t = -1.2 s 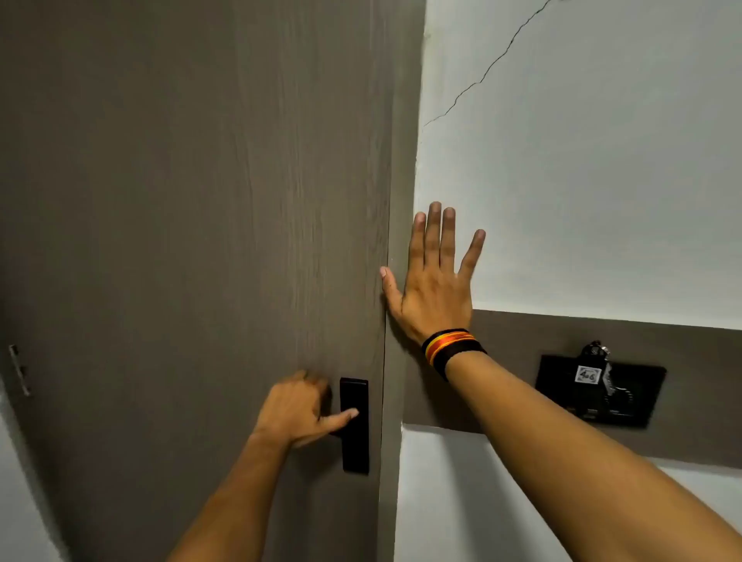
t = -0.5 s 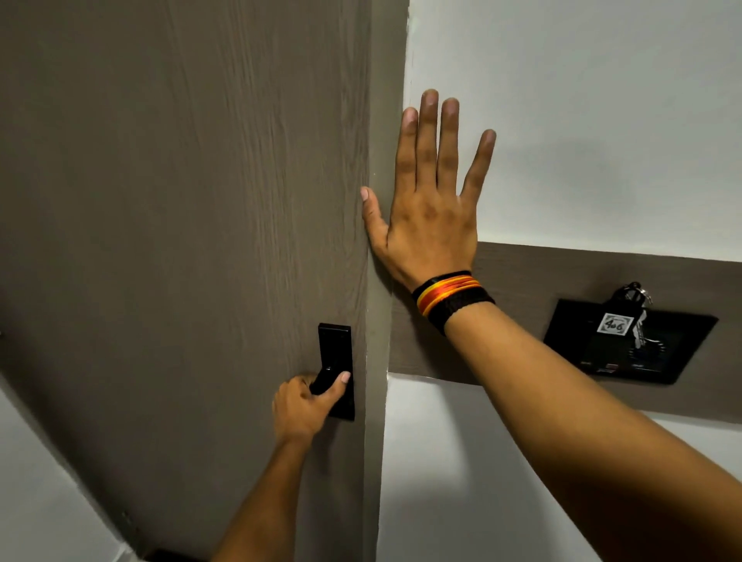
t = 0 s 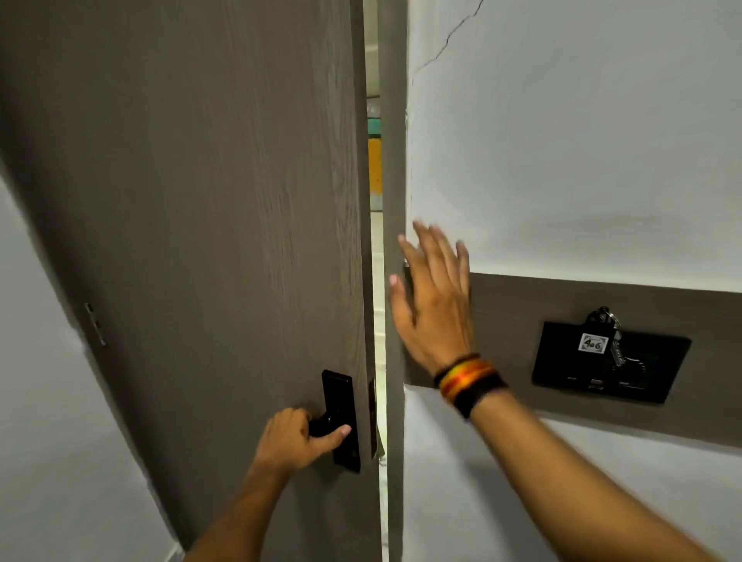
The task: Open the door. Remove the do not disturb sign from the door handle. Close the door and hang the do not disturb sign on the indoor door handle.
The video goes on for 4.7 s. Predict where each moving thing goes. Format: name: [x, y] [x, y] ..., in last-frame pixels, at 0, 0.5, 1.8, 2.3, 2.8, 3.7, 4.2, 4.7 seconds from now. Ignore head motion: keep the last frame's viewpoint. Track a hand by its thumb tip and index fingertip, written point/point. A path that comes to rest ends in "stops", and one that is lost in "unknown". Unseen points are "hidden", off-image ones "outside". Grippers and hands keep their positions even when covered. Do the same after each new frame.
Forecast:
brown wooden door with black handle: [220, 272] [166, 283] [71, 289] [122, 311] [169, 322] [238, 300] [249, 287] [247, 288]
white do not disturb sign: hidden hidden [191, 506] [340, 511] [382, 449] [469, 397] [462, 377] [445, 351]
left hand: [346, 426]/[300, 441] [279, 513]/[221, 509] outside outside [274, 519]/[207, 515] [357, 397]/[332, 423] [367, 379]/[344, 408] [374, 384]/[333, 395]
right hand: [399, 275]/[403, 237] [324, 498]/[312, 484] [189, 453]/[205, 471] [289, 390]/[316, 391] [391, 395]/[372, 390] [461, 327]/[468, 340] [454, 312]/[461, 325] [439, 289]/[446, 300]

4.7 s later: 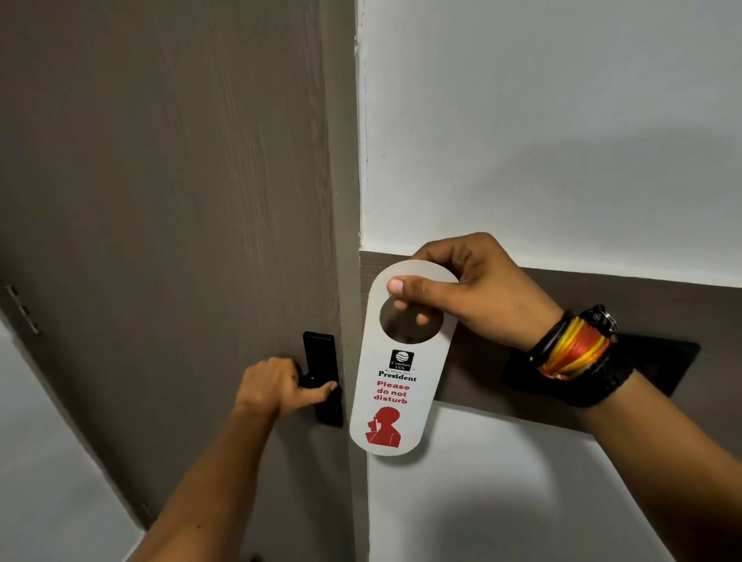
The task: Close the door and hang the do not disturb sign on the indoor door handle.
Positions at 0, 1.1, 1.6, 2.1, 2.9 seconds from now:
brown wooden door with black handle: [180, 272] [73, 282] [73, 282] hidden hidden
white do not disturb sign: [401, 360] [347, 386] [459, 454] outside outside
left hand: [333, 382]/[286, 395] [307, 381]/[319, 393] [410, 455]/[419, 463] outside outside
right hand: [396, 281]/[405, 294] [349, 283]/[360, 263] [507, 485]/[494, 478] outside outside

